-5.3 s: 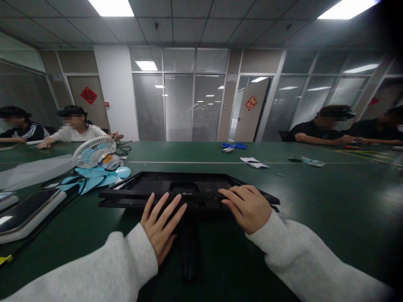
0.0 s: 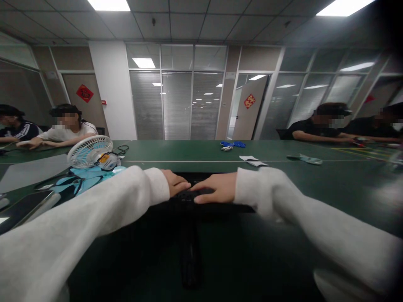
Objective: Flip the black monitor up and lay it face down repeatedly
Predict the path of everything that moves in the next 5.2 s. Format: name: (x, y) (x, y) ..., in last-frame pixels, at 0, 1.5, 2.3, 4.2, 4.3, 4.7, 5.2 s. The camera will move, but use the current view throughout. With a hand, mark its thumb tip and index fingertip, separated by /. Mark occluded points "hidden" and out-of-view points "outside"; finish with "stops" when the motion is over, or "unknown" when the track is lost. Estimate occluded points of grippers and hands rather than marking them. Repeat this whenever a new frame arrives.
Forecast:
black monitor housing with stand neck: (190, 190) (211, 179) (277, 177) hidden (278, 176) (279, 176) (283, 176)
black LG monitor bezel frame: (190, 188) (211, 176) (278, 174) hidden (288, 172) stops
right hand: (193, 200)/(188, 192) (221, 189)/(212, 177) (266, 176)/(264, 169) unknown

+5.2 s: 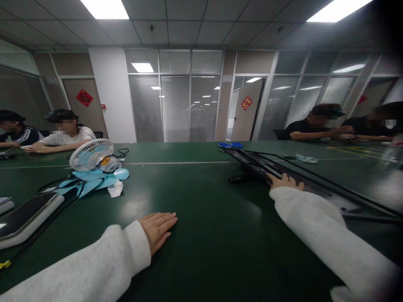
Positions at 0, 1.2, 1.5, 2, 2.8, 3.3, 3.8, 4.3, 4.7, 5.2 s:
black monitor housing with stand neck: (277, 174) (198, 184) (194, 187) (196, 195) stops
black LG monitor bezel frame: (283, 169) (201, 174) (198, 176) (202, 181) (202, 181) (203, 178) (201, 178) (200, 184) stops
left hand: (168, 233)/(178, 219) (168, 235)/(185, 213) (167, 230)/(189, 214) (173, 229)/(185, 209) (168, 227)/(185, 209) (170, 228)/(185, 209) (171, 226)/(183, 205) (169, 219)/(174, 194) stops
right hand: (269, 181)/(269, 175) (219, 198)/(208, 187) (218, 206)/(206, 193) (229, 220)/(212, 199) (218, 193)/(216, 186) (217, 195)/(220, 184) (223, 188)/(225, 186) (220, 194)/(224, 192) stops

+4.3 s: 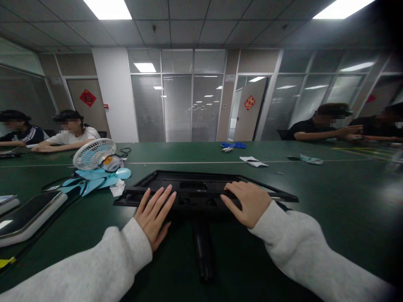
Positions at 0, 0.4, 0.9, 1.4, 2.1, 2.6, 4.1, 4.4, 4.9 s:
black LG monitor bezel frame: (201, 185) (201, 185) (202, 186) (202, 187) (201, 190) (201, 192) stops
left hand: (171, 220)/(175, 195) (168, 220)/(175, 195) (168, 219)/(174, 193) (169, 219)/(173, 194) (168, 220)/(175, 198) (166, 216)/(171, 194) (163, 211)/(166, 198) (163, 212)/(169, 193) (164, 214)/(170, 195)
right hand: (222, 196)/(226, 194) (222, 196)/(227, 192) (224, 198)/(229, 193) (224, 198)/(229, 194) (221, 200)/(229, 198) (218, 205)/(222, 202) (216, 208)/(220, 200) (219, 206)/(223, 198) (218, 209)/(223, 202)

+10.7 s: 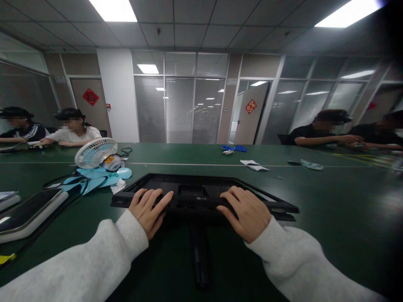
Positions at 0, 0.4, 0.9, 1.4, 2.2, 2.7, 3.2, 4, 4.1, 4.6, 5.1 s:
left hand: (161, 211)/(171, 193) (160, 210)/(171, 193) (158, 209)/(168, 192) (158, 209)/(167, 193) (164, 209)/(166, 196) (164, 208)/(165, 194) (164, 208)/(164, 196) (165, 209)/(165, 196) (165, 209)/(165, 196) (165, 210)/(166, 194) (173, 223)/(183, 201)
right hand: (220, 206)/(222, 199) (219, 206)/(221, 200) (217, 205)/(223, 196) (219, 206)/(220, 200) (218, 207)/(220, 202) (218, 208)/(221, 203) (218, 209)/(221, 203) (218, 210)/(221, 203) (219, 210)/(221, 204) (218, 212)/(218, 200) (214, 218)/(203, 200)

